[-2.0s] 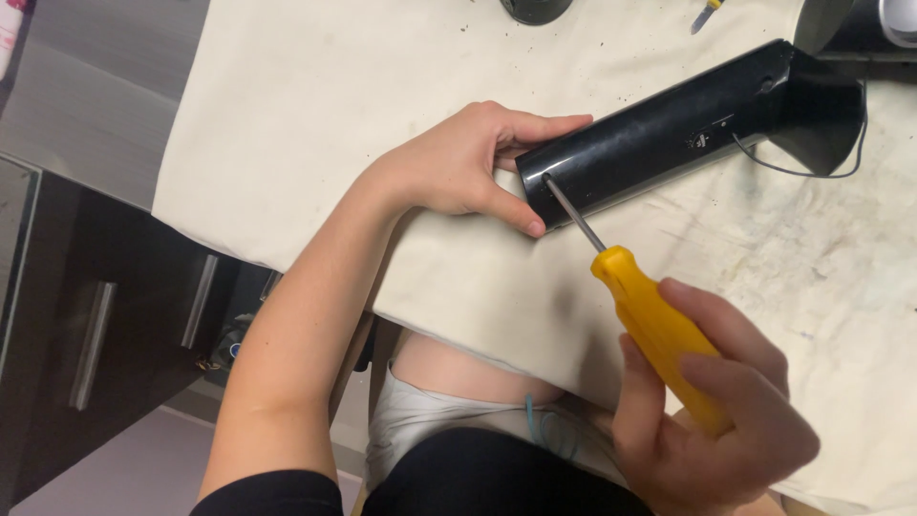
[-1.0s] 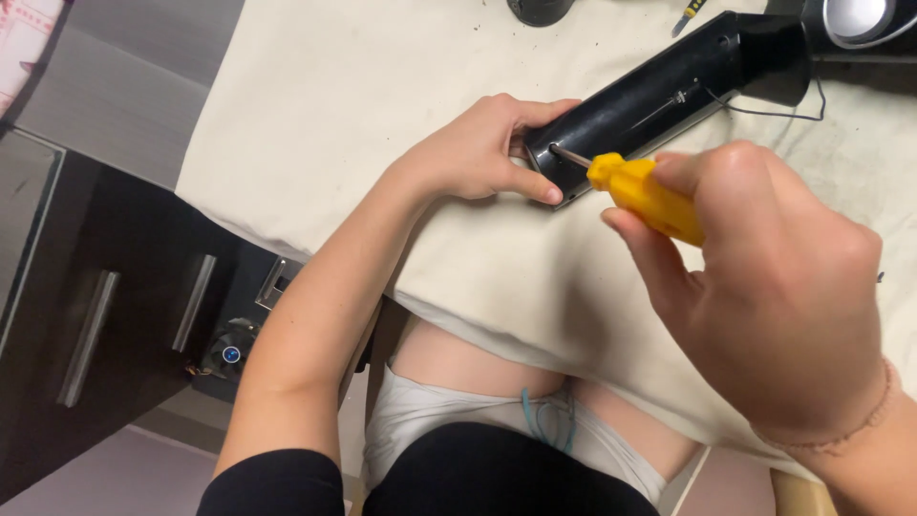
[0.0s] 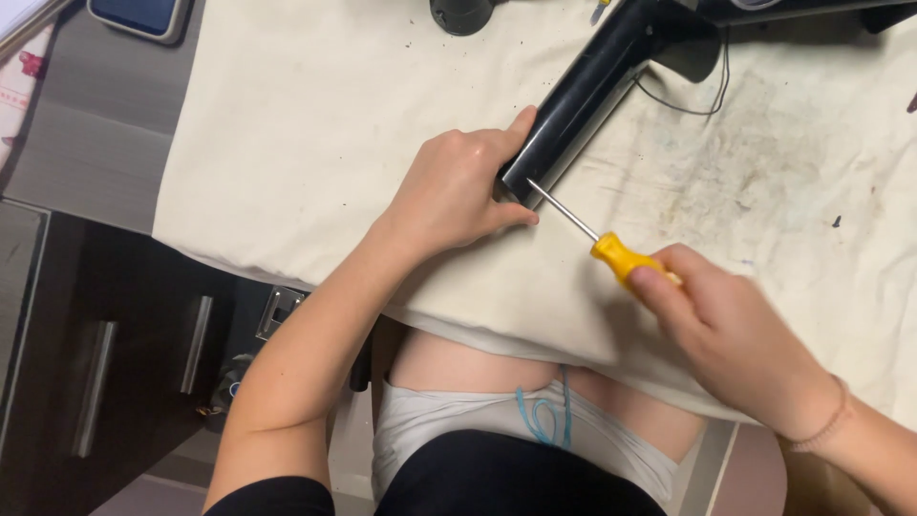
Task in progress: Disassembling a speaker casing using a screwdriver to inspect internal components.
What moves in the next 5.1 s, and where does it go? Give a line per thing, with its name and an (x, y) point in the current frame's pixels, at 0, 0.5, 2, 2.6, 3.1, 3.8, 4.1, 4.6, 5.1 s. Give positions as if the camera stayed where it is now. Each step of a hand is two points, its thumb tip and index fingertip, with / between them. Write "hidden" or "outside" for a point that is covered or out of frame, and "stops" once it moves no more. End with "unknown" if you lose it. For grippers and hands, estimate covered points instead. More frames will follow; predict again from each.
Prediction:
yellow-handled screwdriver: (616, 254) (636, 247) (656, 249) (682, 244) (660, 264) (654, 269) (642, 284) (706, 236) (771, 207)
black speaker casing with stand: (585, 92) (582, 100) (590, 102) (592, 108) (597, 111) (601, 117) (599, 120) (602, 117) (611, 117)
left hand: (533, 225)/(529, 111) (537, 230)/(532, 118) (540, 230)/(539, 126) (543, 238)/(546, 132) (542, 236)/(549, 134) (540, 242)/(553, 138) (539, 244)/(559, 141) (533, 216)/(552, 163) (574, 252)/(573, 215)
right hand: (639, 272)/(643, 306) (677, 286)/(672, 255) (663, 270)/(659, 261) (664, 266)/(694, 240) (635, 318)/(662, 279) (652, 295)/(640, 289) (647, 273)/(628, 342) (702, 257)/(723, 256) (585, 245)/(626, 180)

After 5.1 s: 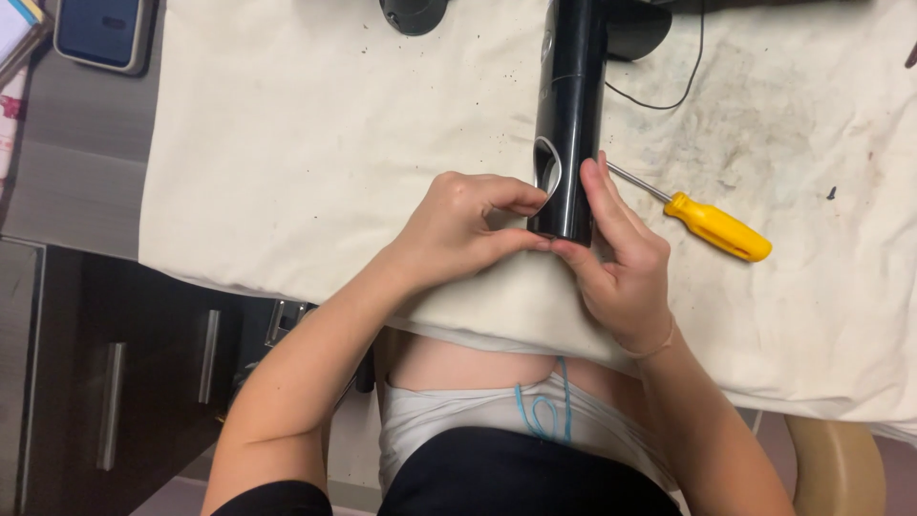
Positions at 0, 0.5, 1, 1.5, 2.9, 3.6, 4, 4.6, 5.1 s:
black speaker casing with stand: (572, 103) (573, 102) (578, 113) (629, 141) (580, 63) (649, 31) (585, 11) (590, 34) (610, 35)
left hand: (547, 246)/(542, 209) (547, 241)/(548, 204) (537, 244)/(540, 211) (600, 213)/(617, 121) (572, 62)/outside (602, 176)/(605, 3) (582, 101)/outside (579, 76)/(548, 6) (570, 70)/outside
right hand: (557, 239)/(593, 169) (561, 243)/(607, 167) (565, 225)/(549, 203) (702, 120)/(634, 91) (574, 135)/(571, 135) (621, 106)/(615, 101) (618, 118)/(634, 111) (639, 110)/(647, 103) (720, 80)/(708, 86)

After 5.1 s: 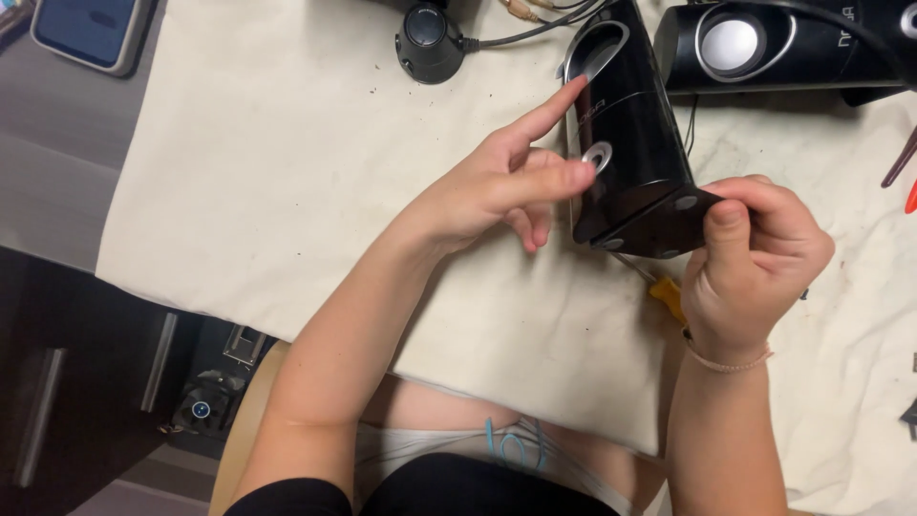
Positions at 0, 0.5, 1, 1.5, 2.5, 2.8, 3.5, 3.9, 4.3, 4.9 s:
yellow-handled screwdriver: (665, 291) (665, 291) (665, 291) (665, 291) (673, 299) (658, 293) (574, 297) (574, 309) (560, 290) (558, 297)
black speaker casing with stand: (628, 135) (657, 146) (647, 146) (606, 140) (535, 151) (541, 152) (557, 161) (562, 167) (557, 152) (572, 161)
left hand: (589, 174)/(580, 80) (601, 236)/(582, 126) (579, 167)/(562, 149) (545, 228)/(561, 118) (447, 166)/(477, 167) (453, 191)/(489, 140) (491, 236)/(498, 155) (502, 247)/(508, 162) (536, 278)/(463, 156) (516, 258)/(479, 163)
right hand: (727, 198)/(712, 194) (752, 205)/(729, 195) (687, 228)/(704, 199) (650, 226)/(668, 216) (686, 338)/(712, 305) (672, 347)/(709, 308) (595, 346)/(613, 310) (574, 350)/(588, 299) (568, 333)/(580, 279) (553, 335)/(593, 294)

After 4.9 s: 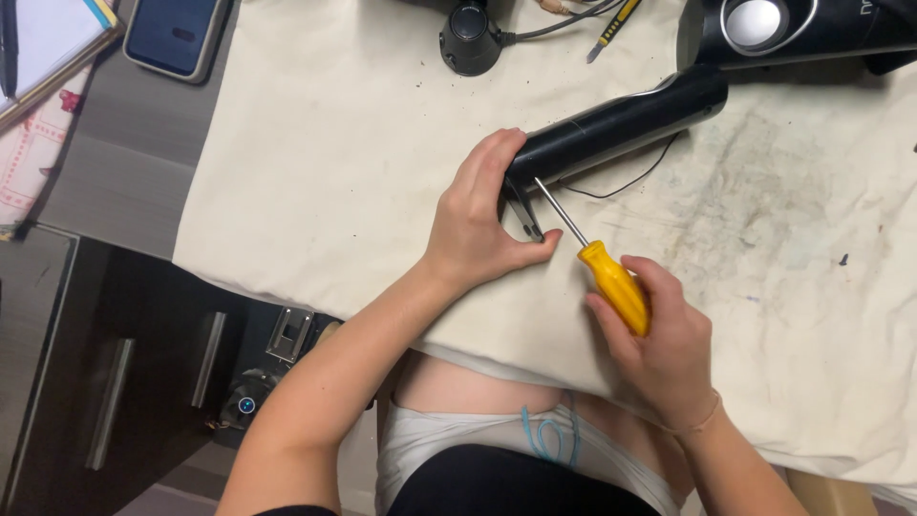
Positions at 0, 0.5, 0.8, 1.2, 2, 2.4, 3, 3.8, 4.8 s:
yellow-handled screwdriver: (599, 262) (612, 256) (606, 260) (616, 248) (619, 250) (604, 262) (613, 259) (730, 291) (618, 43)
black speaker casing with stand: (609, 130) (613, 133) (620, 131) (617, 119) (618, 117) (619, 122) (623, 121) (618, 148) (580, 153)
left hand: (556, 229)/(522, 137) (563, 229)/(525, 140) (568, 231)/(527, 142) (576, 228)/(526, 141) (579, 236)/(525, 144) (578, 236)/(524, 144) (578, 235)/(526, 143) (552, 229)/(517, 141) (543, 207)/(513, 117)
right hand: (596, 300)/(633, 257) (623, 280)/(639, 255) (600, 312)/(646, 279) (624, 283)/(653, 251) (628, 283)/(657, 249) (617, 291)/(624, 272) (636, 269)/(620, 257) (755, 321)/(794, 310) (606, 71)/(666, 20)

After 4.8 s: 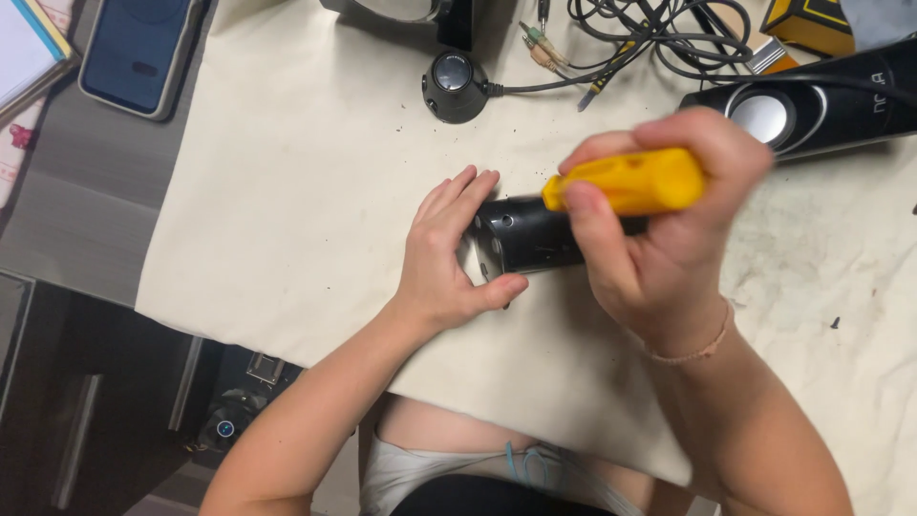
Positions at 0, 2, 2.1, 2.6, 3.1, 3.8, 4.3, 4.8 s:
yellow-handled screwdriver: (595, 188) (514, 147) (521, 170) (524, 208) (597, 341) (645, 388) (653, 391) (654, 385)
black speaker casing with stand: (562, 235) (580, 283) (580, 283) (536, 251) (612, 251) (623, 272) (635, 272) (625, 267)
left hand: (523, 281)/(494, 177) (513, 182)/(527, 142) (528, 187)/(535, 157) (523, 268)/(494, 214) (523, 292)/(518, 237) (563, 386)/(547, 261) (573, 382)/(558, 274) (572, 380)/(557, 270)
right hand: (586, 179)/(653, 141) (539, 162)/(560, 147) (589, 176)/(582, 193) (491, 149)/(578, 106) (621, 398)/(701, 411) (712, 426)/(722, 412) (693, 406)/(662, 442) (682, 425)/(685, 407)

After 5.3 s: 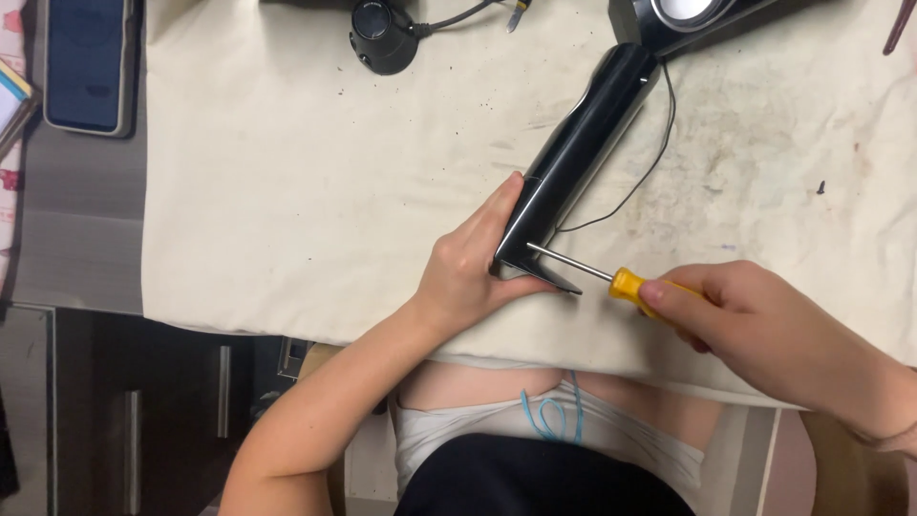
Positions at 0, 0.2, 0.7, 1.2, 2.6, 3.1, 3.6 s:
yellow-handled screwdriver: (630, 287) (622, 277) (647, 257) (650, 268) (652, 270) (680, 285) (747, 236)
black speaker casing with stand: (573, 161) (569, 154) (547, 148) (563, 153) (570, 145) (571, 141) (586, 149)
left hand: (556, 292)/(514, 185) (551, 288)/(508, 181) (553, 264)/(547, 222) (555, 262)/(573, 220) (551, 257)/(523, 194) (541, 259)/(539, 186) (537, 259)/(561, 204)
right hand: (639, 290)/(658, 342) (644, 288)/(662, 272) (768, 220)/(747, 206) (685, 278)/(672, 272) (696, 271)/(669, 273) (716, 292)/(701, 269) (579, 292)/(605, 252)

